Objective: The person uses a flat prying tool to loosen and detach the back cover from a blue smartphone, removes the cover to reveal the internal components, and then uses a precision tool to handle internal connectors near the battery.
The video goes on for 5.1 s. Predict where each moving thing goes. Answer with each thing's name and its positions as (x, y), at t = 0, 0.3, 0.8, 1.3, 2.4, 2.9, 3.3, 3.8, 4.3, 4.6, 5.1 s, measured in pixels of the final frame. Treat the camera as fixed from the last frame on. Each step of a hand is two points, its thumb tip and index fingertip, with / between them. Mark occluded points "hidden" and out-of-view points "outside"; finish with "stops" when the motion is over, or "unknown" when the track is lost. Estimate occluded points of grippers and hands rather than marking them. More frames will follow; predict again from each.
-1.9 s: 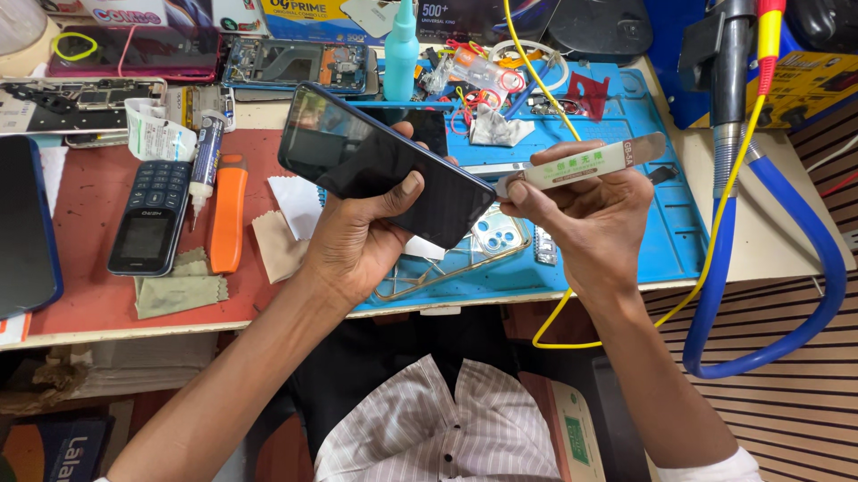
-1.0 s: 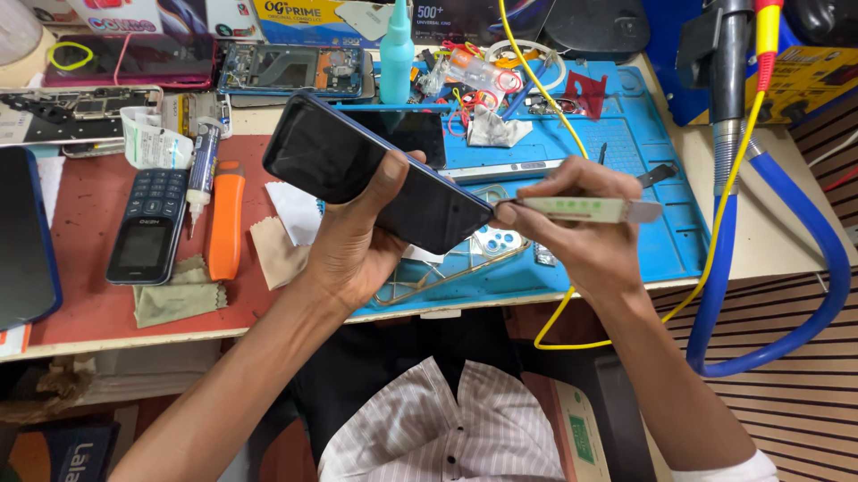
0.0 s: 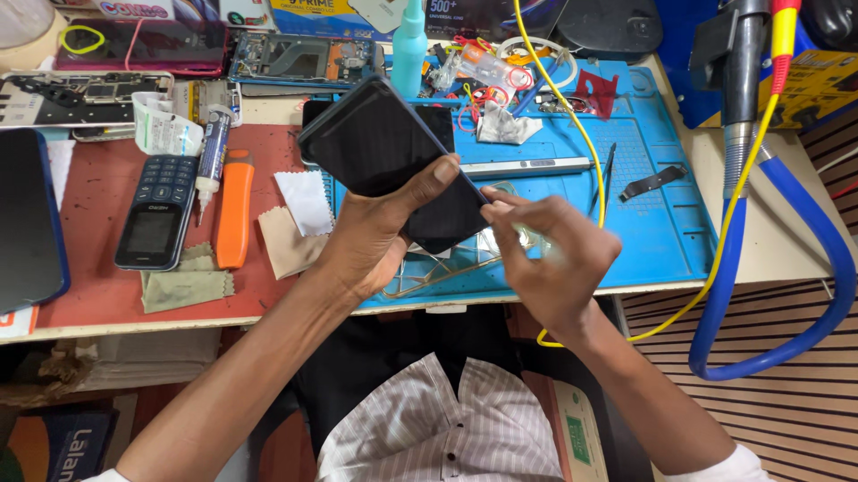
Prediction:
blue smartphone: (394, 165) (395, 165) (410, 171) (414, 169) (427, 176) (436, 202) (423, 220) (422, 240) stops
flat metal prying tool with white label: (528, 236) (520, 233) (552, 176) (543, 213) (555, 80) (582, 86) (575, 89) (569, 134) (573, 146) (570, 149) (557, 172)
left hand: (444, 176)/(442, 158) (446, 176)/(445, 159) (455, 175)/(452, 163) (428, 128)/(430, 117) (439, 108)/(446, 98) (461, 142)/(465, 131) (458, 155)/(455, 137) (471, 195)/(459, 175) (480, 203)/(457, 190) (481, 206)/(455, 190) (486, 210)/(457, 198)
right hand: (489, 204)/(504, 213) (485, 194)/(503, 207) (480, 172)/(506, 172) (479, 169)/(508, 175) (465, 86)/(503, 80) (477, 99)/(517, 91) (509, 117)/(533, 99) (514, 154)/(531, 140) (517, 167)/(524, 154) (506, 170)/(517, 159) (490, 172)/(504, 166)

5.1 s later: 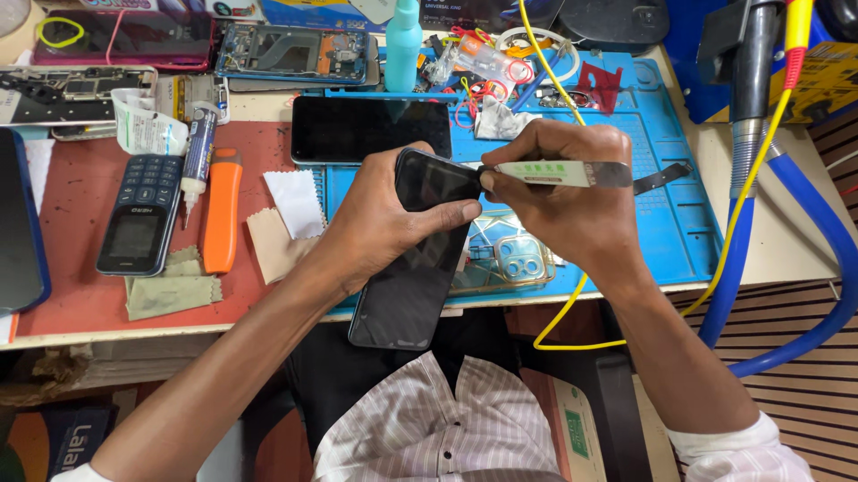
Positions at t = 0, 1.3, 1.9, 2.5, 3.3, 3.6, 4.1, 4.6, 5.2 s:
blue smartphone: (414, 249) (415, 248) (454, 219) (407, 147) (387, 151) (386, 151) (376, 145) (363, 140) (380, 149)
flat metal prying tool with white label: (552, 173) (641, 135) (610, 166) (626, 127) (580, 187) (580, 186) (570, 208) (549, 224) (532, 210)
left hand: (479, 213)/(449, 200) (432, 284)/(445, 182) (418, 290)/(441, 175) (413, 117)/(388, 105) (403, 134)/(358, 109) (407, 136)/(358, 110) (399, 137)/(330, 107) (402, 141)/(307, 94) (417, 150)/(357, 115)
right hand: (484, 173)/(498, 167) (554, 119)/(564, 104) (524, 150)/(532, 153) (549, 127)/(552, 112) (509, 189)/(523, 168) (508, 189)/(520, 169) (490, 184)/(509, 176) (481, 184)/(499, 188) (464, 186)/(482, 169)

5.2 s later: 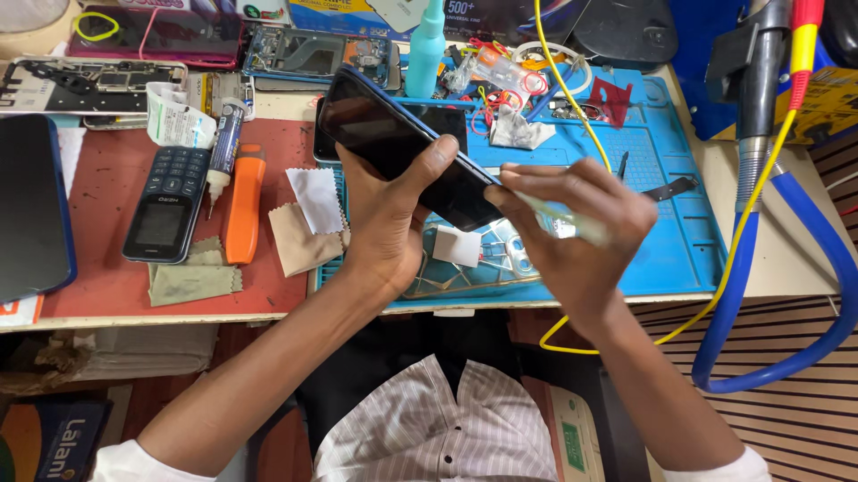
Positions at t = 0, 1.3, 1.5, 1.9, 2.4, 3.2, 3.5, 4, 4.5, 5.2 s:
blue smartphone: (409, 149) (466, 209) (464, 214) (466, 221) (488, 228) (428, 202) (437, 214) (450, 200) (476, 179) (426, 124)
phone back cover: hidden hidden hidden hidden hidden (433, 202) (438, 214) (452, 200) (488, 179) hidden
flat metal prying tool with white label: (556, 214) (664, 145) (642, 152) (644, 156) (625, 171) (602, 123) (562, 145) stops
left hand: (446, 151)/(387, 115) (499, 247)/(445, 109) (496, 255)/(444, 117) (491, 263)/(449, 130) (493, 280)/(472, 139) (395, 176)/(475, 132) (367, 125)/(473, 123) (369, 127)/(450, 81) (501, 196)/(484, 122) (475, 128)/(344, 37)
right hand: (490, 188)/(510, 173) (590, 140)/(598, 110) (566, 151)/(575, 127) (559, 158)/(567, 136) (541, 174)/(554, 161) (552, 168)/(568, 123) (563, 174)/(593, 145) (492, 239)/(481, 184) (523, 147)/(531, 103) (517, 190)/(497, 178)

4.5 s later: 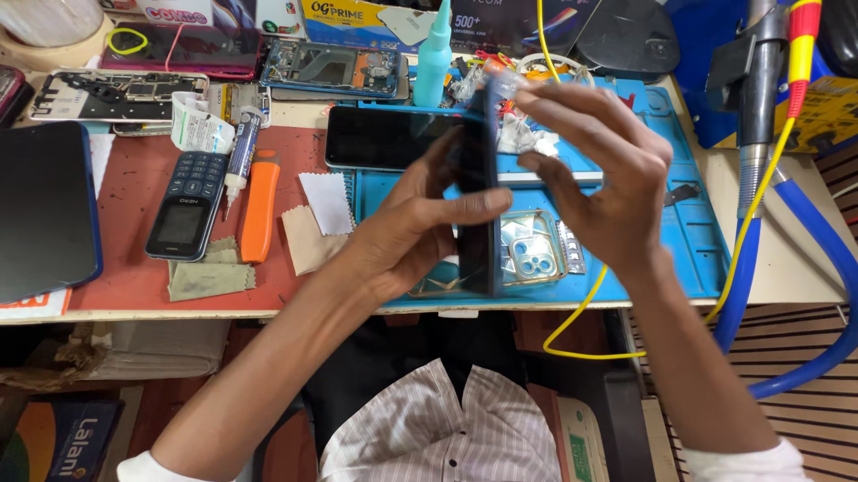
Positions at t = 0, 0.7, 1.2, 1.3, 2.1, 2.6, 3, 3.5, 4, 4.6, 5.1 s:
blue smartphone: (480, 187) (435, 134) (445, 152) (444, 152) (442, 157) (440, 161) (437, 159) (428, 174) (411, 176) (414, 172) (419, 171)
phone back cover: (492, 187) hidden hidden hidden (453, 141) (450, 147) (449, 147) (444, 154) (451, 148) (487, 138) (495, 145)
left hand: (505, 203)/(488, 133) (480, 139)/(355, 54) (478, 153)/(373, 86) (478, 158)/(374, 86) (465, 164)/(381, 87) (461, 173)/(379, 85) (463, 174)/(380, 83) (435, 179)/(385, 91) (409, 172)/(422, 137) (381, 174)/(414, 134) (385, 177)/(418, 138)
right hand: (526, 157)/(533, 116) (520, 199)/(501, 187) (526, 207)/(504, 190) (527, 210)/(504, 189) (523, 216)/(492, 176) (502, 219)/(477, 183) (501, 230)/(480, 185) (505, 212)/(489, 178) (509, 210)/(512, 156) (551, 207)/(522, 170) (546, 205)/(530, 182)

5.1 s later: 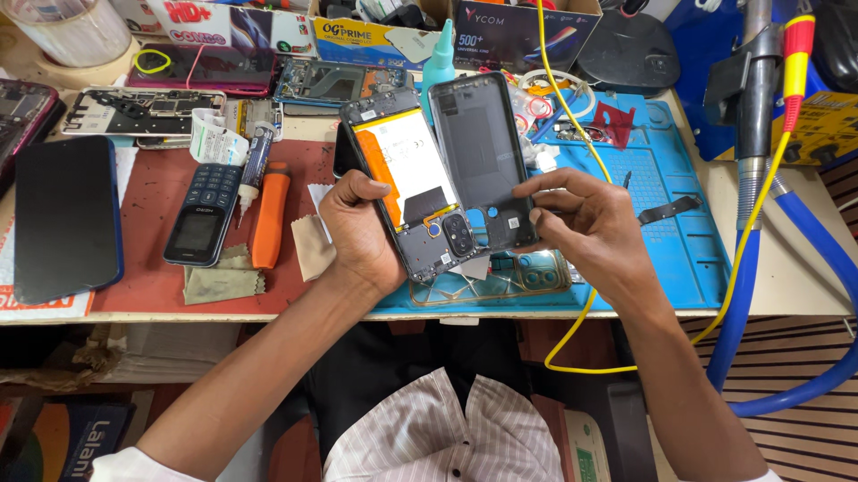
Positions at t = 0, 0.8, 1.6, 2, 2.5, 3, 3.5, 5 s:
blue smartphone: (409, 183) (406, 184) (409, 189) (404, 187) (412, 230) (416, 214) stops
phone back cover: (483, 158) (493, 169) (519, 149) (581, 140) (485, 181) (501, 226) (457, 202) (445, 215)
left hand: (376, 190)/(410, 152) (369, 197)/(414, 105) (375, 189)/(414, 115) (390, 154)/(424, 131) (398, 204)/(398, 128) (428, 123)/(440, 124) (477, 179)/(497, 155) (456, 202)/(474, 117)
right hand: (533, 215)/(517, 194) (533, 219)/(533, 197) (559, 196)/(552, 179) (618, 181)/(606, 166) (545, 169)/(542, 140) (541, 148)/(523, 147) (524, 133)/(521, 115) (504, 209)/(502, 185)

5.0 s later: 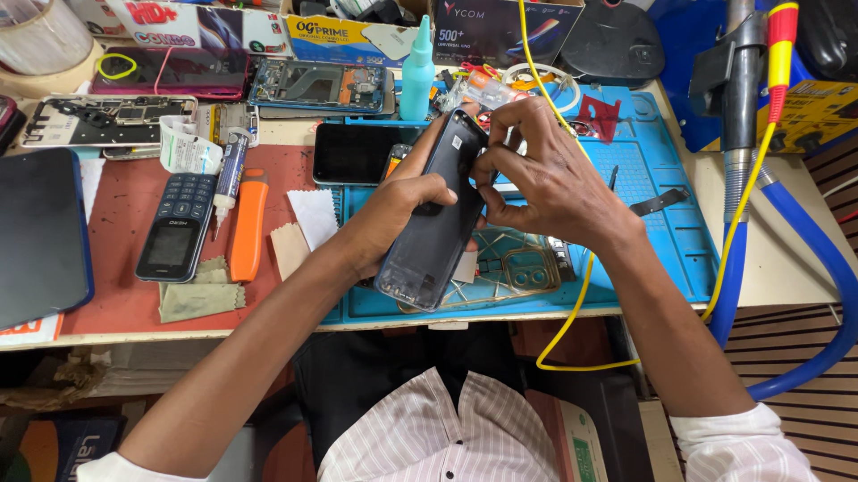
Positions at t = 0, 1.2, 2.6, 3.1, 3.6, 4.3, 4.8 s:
phone back cover: (434, 212) (424, 210) (443, 216) (444, 220) (449, 212) (447, 210) (458, 207)
left hand: (444, 198)/(459, 112) (431, 184)/(460, 112) (460, 208)/(484, 150) (456, 204)/(494, 156) (444, 200)/(485, 143) (442, 198)/(474, 143) (458, 195)/(434, 87)
right hand: (492, 204)/(489, 179) (646, 81)/(609, 90) (485, 180)/(485, 166) (501, 189)/(506, 168) (532, 125)/(538, 119) (552, 115)/(526, 107) (488, 186)/(480, 112)

